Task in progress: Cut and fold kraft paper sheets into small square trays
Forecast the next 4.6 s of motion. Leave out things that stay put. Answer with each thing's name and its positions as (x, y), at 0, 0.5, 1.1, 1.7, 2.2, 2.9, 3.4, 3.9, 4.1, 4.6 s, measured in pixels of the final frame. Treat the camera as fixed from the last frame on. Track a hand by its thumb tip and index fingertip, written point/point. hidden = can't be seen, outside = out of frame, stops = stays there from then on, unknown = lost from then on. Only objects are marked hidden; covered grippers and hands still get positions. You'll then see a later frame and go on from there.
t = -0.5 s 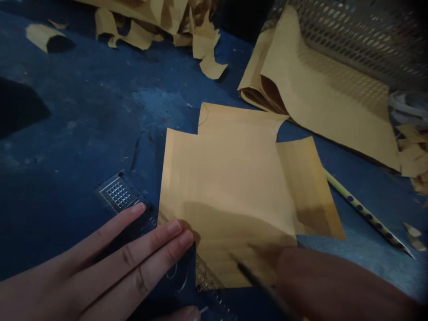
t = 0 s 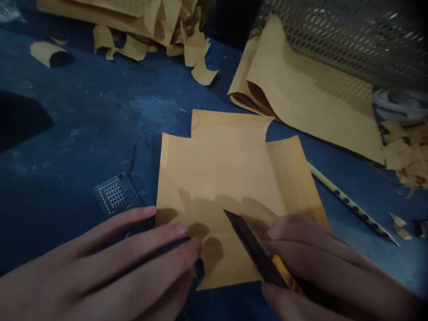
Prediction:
notched kraft paper tray blank: hidden (245, 175) (276, 212) (241, 234) (255, 204) (258, 219) (260, 217) (249, 195) (246, 198) (238, 186)
yellow utility knife: (299, 298) (344, 314) hidden hidden (418, 291) outside (399, 234) (380, 261) (369, 267) (375, 238)
clear plastic ruler: (159, 263) (159, 263) (159, 263) (159, 263) (159, 263) (159, 263) (159, 263) (159, 263) (165, 262) (166, 255)

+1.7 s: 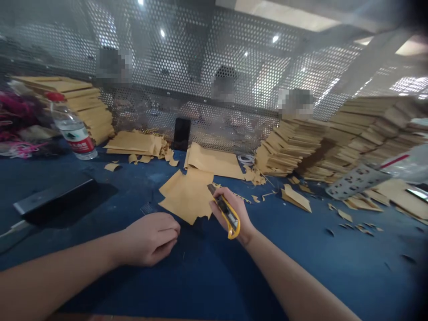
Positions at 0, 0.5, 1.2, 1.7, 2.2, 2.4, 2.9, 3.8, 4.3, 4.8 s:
notched kraft paper tray blank: (190, 195) (196, 194) (200, 200) (199, 198) (196, 195) (194, 194) (192, 193) (191, 196) stops
yellow utility knife: (225, 211) (230, 201) (234, 191) (234, 195) (229, 201) (225, 202) (224, 195) (219, 200) (222, 201) (232, 226)
clear plastic ruler: (165, 235) (165, 235) (165, 235) (165, 235) (165, 235) (174, 234) (173, 232) (184, 194) (192, 224) (193, 227)
left hand: (172, 238)/(177, 241) (154, 165)/(152, 159) (173, 190)/(178, 183) (173, 198)/(168, 195) (162, 230)/(164, 225) (155, 229)/(162, 229) (150, 227)/(170, 230) (171, 193)/(181, 194) (189, 225)/(194, 227) (193, 232)/(204, 234)
right hand: (213, 204)/(215, 199) (223, 197)/(221, 189) (224, 190)/(229, 182) (225, 192)/(229, 183) (221, 201)/(226, 189) (219, 203)/(221, 190) (219, 196)/(220, 184) (215, 201)/(214, 187) (216, 200)/(217, 188) (219, 225)/(216, 212)

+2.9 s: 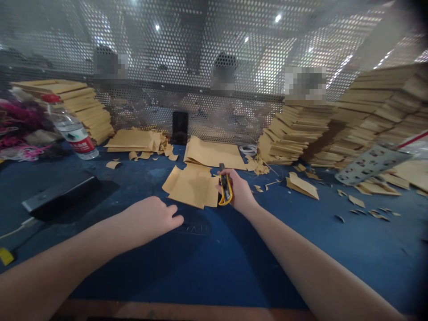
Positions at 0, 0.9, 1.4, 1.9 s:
yellow utility knife: (225, 186) (220, 191) (222, 192) (232, 215)
clear plastic ruler: (175, 225) (184, 188) (193, 216) (194, 220)
left hand: (151, 220)/(171, 222) (170, 186)/(180, 187) (189, 217)/(195, 219) (194, 224)/(205, 225)
right hand: (219, 187)/(220, 176) (215, 193)/(214, 179) (216, 191)/(217, 180) (219, 215)/(215, 203)

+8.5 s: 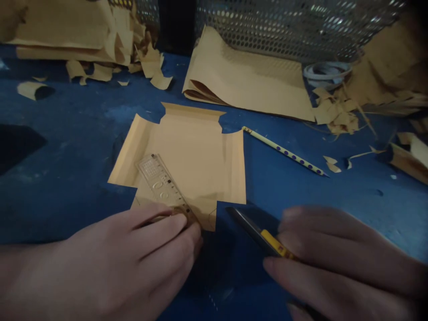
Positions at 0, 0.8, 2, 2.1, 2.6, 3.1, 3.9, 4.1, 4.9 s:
notched kraft paper tray blank: (184, 165) (180, 164) (172, 155) (173, 156) (175, 156) stops
yellow utility knife: (284, 259) (253, 236) (235, 237) (236, 239) (273, 268) outside (243, 289) (241, 274) (233, 257)
clear plastic ruler: (184, 227) (166, 228) (144, 214) (145, 214) (169, 243) (195, 235) (197, 217) stops
left hand: (179, 280)/(200, 251) (182, 249)/(180, 230) (176, 226)/(195, 221) (177, 229)/(194, 222) (180, 220)/(193, 216) (192, 246)/(209, 202) (190, 255)/(209, 198) (189, 253)/(209, 198) (187, 250)/(209, 200)
right hand: (279, 260)/(256, 268) (242, 211)/(229, 210) (235, 204)/(210, 211) (235, 207)/(211, 213) (242, 233)/(238, 212) outside unknown

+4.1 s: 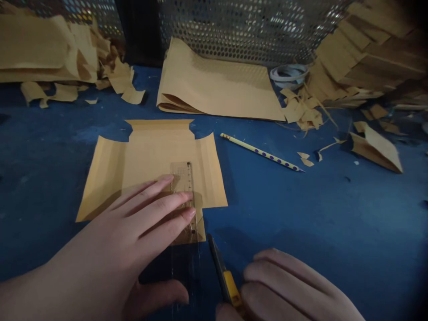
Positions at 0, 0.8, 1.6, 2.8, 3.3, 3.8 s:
yellow utility knife: (233, 294) (220, 282) (219, 281) (215, 289) (216, 298) (243, 286)
left hand: (181, 278)/(195, 214) (179, 274)/(195, 216) (181, 269)/(194, 215) (179, 266)/(195, 215) (181, 276)/(197, 216) (178, 277)/(195, 218)
right hand: (241, 273)/outside (219, 276)/(224, 301) (227, 282)/(221, 309) (229, 272)/outside (223, 277)/outside (228, 261)/(221, 254)

